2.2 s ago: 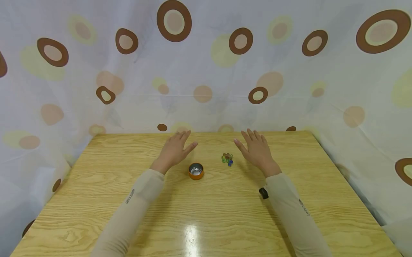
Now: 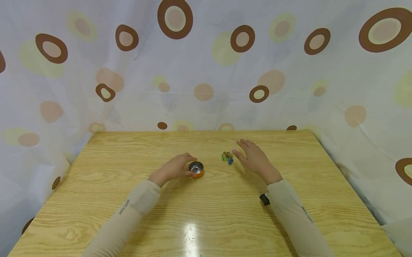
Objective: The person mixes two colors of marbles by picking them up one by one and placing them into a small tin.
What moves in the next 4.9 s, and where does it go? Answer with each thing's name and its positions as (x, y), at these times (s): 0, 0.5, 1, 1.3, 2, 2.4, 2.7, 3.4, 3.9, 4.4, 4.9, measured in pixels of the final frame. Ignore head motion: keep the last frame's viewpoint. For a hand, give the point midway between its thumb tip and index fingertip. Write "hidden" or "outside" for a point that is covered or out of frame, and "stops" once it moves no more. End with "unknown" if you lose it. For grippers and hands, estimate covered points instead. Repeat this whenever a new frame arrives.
right hand: (239, 147) (238, 147) (238, 148) (236, 151) (235, 159) (234, 162) (234, 163) (233, 163) (233, 163) (232, 164) (225, 163)

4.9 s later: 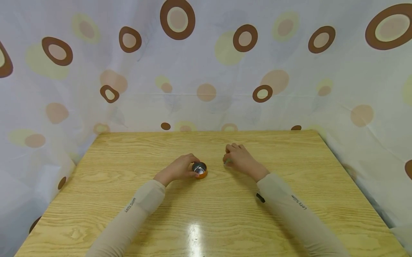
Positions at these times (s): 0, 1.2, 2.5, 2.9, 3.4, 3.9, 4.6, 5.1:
green glass marble: (225, 162) (206, 163) (198, 166) (198, 167) hidden hidden hidden hidden
right hand: (228, 164) (211, 163) (204, 167) (204, 167) (205, 164) (212, 159) (226, 154) (230, 156)

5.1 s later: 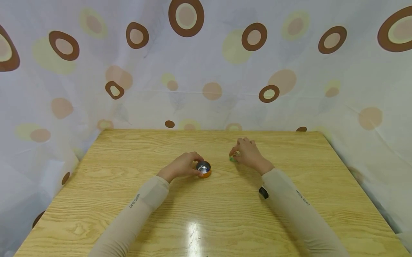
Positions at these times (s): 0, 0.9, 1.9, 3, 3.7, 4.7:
green glass marble: (234, 160) (231, 157) (231, 158) (225, 158) (213, 159) (205, 163)
right hand: (234, 156) (235, 158) (234, 159) (228, 158) (217, 159) (209, 162)

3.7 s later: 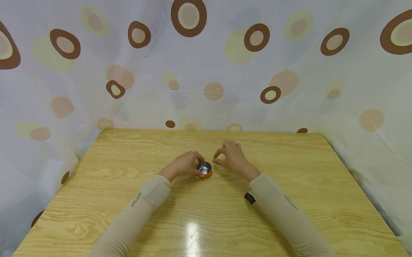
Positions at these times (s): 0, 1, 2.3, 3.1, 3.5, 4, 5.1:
green glass marble: (214, 160) (206, 163) hidden hidden hidden hidden hidden
right hand: (218, 159) (210, 163) (226, 154) (245, 141) (252, 142) (255, 145) (254, 144)

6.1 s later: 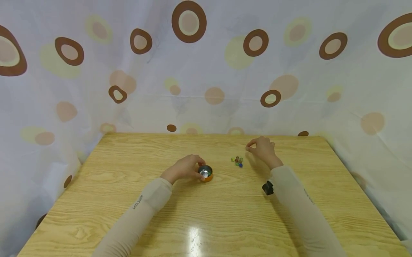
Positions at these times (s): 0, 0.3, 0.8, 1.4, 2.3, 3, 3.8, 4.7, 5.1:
clear tinted glass marble: (247, 148) (242, 148) (231, 150) (221, 158) (206, 168) hidden hidden hidden hidden
right hand: (250, 146) (246, 147) (235, 149) (225, 157) (209, 168) (210, 166) (221, 160) (235, 153) (236, 154)

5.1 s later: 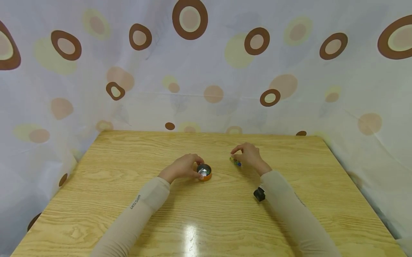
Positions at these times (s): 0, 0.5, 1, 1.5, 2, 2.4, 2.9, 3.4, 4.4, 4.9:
yellow-green glass marble: (231, 158) (231, 158) (231, 158) (229, 157) (223, 157) (218, 159) (212, 161) (207, 165) (202, 167) (201, 168)
right hand: (235, 153) (234, 155) (234, 157) (232, 156) (226, 156) (222, 158) (216, 160) (211, 163) (207, 166) (206, 167)

